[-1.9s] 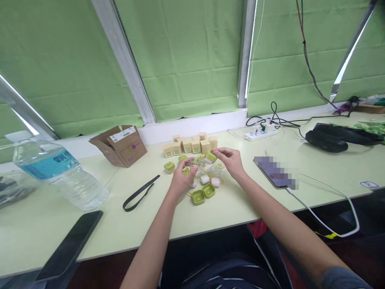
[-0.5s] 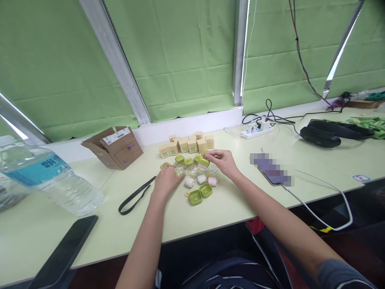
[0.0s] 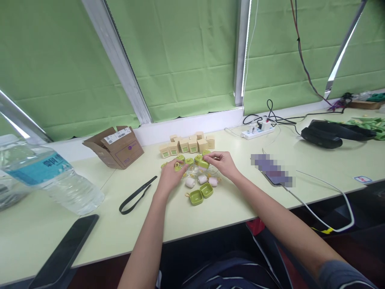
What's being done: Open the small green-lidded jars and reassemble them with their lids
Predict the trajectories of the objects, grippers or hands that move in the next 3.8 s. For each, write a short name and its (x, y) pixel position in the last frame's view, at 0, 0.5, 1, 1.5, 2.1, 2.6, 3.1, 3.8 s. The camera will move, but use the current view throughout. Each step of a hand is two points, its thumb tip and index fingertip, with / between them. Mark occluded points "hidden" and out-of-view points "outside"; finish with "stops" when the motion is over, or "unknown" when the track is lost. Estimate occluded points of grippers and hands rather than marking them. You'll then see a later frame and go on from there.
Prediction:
small green jar with yellow loop: (179, 166) (193, 165) (199, 164) (199, 162) (200, 161) (200, 160) (199, 161) (196, 165)
left hand: (188, 165)/(184, 165) (201, 165)/(202, 160) (202, 169)/(201, 163) (199, 166)/(197, 159) (197, 164)/(194, 156) (198, 167)/(196, 155) (199, 166)/(197, 158) (201, 168)/(199, 162)
right hand: (204, 158)/(203, 158) (203, 161)/(202, 161) (205, 161)/(201, 156) (199, 172)/(197, 158) (201, 168)/(199, 154) (201, 168)/(200, 154) (200, 170)/(201, 158) (199, 173)/(197, 163)

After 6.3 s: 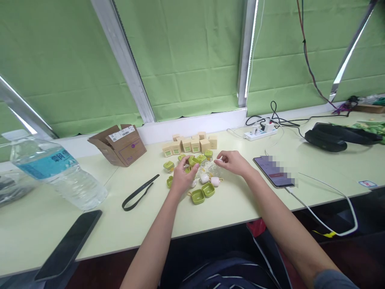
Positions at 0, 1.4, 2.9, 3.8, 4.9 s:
small green jar with yellow loop: (193, 161) (196, 162) (202, 162) (206, 162) (204, 164)
small pale pink jar insert: (219, 161) (223, 169) hidden hidden hidden
left hand: (198, 164)/(194, 158) (201, 167)/(197, 159) (199, 166)/(198, 165) (201, 167)/(200, 163) (201, 168)/(202, 165)
right hand: (215, 161)/(218, 162) (222, 160)/(227, 169) (205, 165)/(204, 164) (206, 164)/(208, 166) (206, 168)/(207, 169)

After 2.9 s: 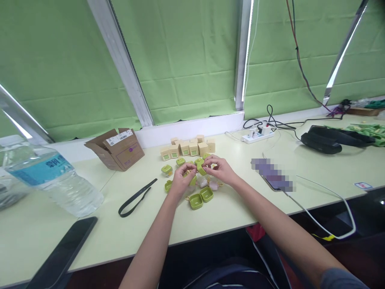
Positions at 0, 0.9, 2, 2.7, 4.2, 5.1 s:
small green jar with yellow loop: (200, 165) (204, 166) (203, 168) (201, 168) (192, 164) (203, 171)
left hand: (198, 170)/(196, 169) (199, 171)/(199, 167) (200, 172)/(201, 169) (204, 174)/(203, 164) (195, 168)/(193, 159) (202, 171)/(204, 169)
right hand: (203, 169)/(202, 168) (204, 168)/(206, 170) (205, 172)/(205, 173) (206, 172)/(206, 172) (221, 171)/(226, 179) (205, 179)/(202, 167)

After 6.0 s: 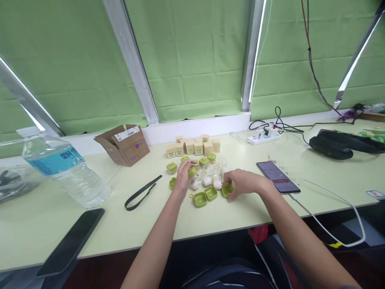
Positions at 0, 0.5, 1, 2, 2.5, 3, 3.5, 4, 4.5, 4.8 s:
small green jar with yellow loop: (192, 172) (192, 170) (194, 168) (199, 161) (197, 163) (196, 167) (196, 167) hidden hidden hidden
left hand: (191, 162)/(196, 163) (193, 165)/(195, 162) (191, 159)/(194, 161) (200, 163)/(198, 157) (200, 164)/(199, 159) (198, 167)/(201, 160) stops
right hand: (230, 203)/(226, 186) (223, 186)/(225, 176) (191, 177)/(191, 162) (200, 169)/(200, 160) (199, 171)/(199, 160) (200, 172)/(198, 163) (200, 172)/(198, 164) (199, 171)/(197, 162) (200, 171)/(197, 165) (201, 172)/(198, 167)

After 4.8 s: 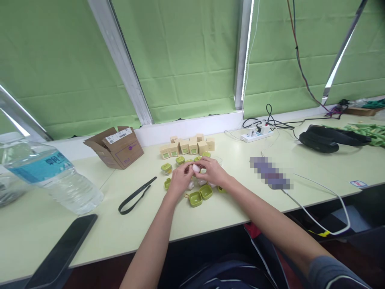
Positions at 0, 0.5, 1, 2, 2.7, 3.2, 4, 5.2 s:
small green jar with yellow loop: hidden hidden (193, 164) (185, 161) (181, 162) (181, 163) (181, 163) (186, 164)
small pale pink jar insert: (196, 169) (197, 170) (199, 163) (200, 161) (198, 163) (194, 177) (190, 173) hidden
left hand: (192, 168)/(196, 165) (193, 169)/(197, 166) (198, 167)/(197, 159) (187, 161)/(188, 155) (182, 158)/(183, 156) (183, 159)/(184, 156) (182, 159)/(184, 157) (186, 161)/(185, 157)
right hand: (196, 172)/(193, 168) (198, 174)/(196, 168) (198, 166)/(197, 163) (200, 163)/(199, 159) (199, 162)/(196, 160) (195, 182)/(192, 174) (190, 177)/(186, 171) (193, 164)/(192, 166)

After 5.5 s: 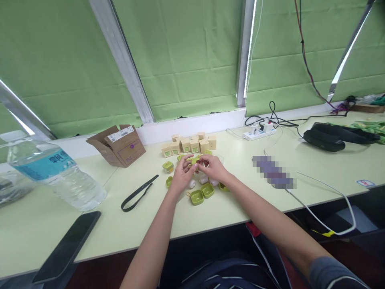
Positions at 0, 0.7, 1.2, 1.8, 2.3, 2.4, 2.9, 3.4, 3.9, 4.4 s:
small green jar with yellow loop: (195, 161) (200, 161) (199, 162) (200, 162) (199, 162) (198, 162) (198, 161) (196, 161) (181, 159) (175, 159)
left hand: (198, 165)/(194, 157) (195, 164)/(194, 160) (196, 165)/(194, 160) (197, 167)/(195, 162) (194, 165)/(195, 162) (194, 165)/(195, 160) (199, 166)/(197, 157) (199, 165)/(197, 158) (184, 157)/(181, 154) (178, 156)/(176, 154)
right hand: (196, 165)/(198, 167) (199, 161)/(201, 165) (199, 162)/(201, 164) (200, 161)/(199, 163) (198, 163)/(198, 165) (198, 162)/(198, 164) (199, 165)/(201, 167) (198, 165)/(200, 166) (200, 158)/(202, 160) (196, 171)/(197, 173)

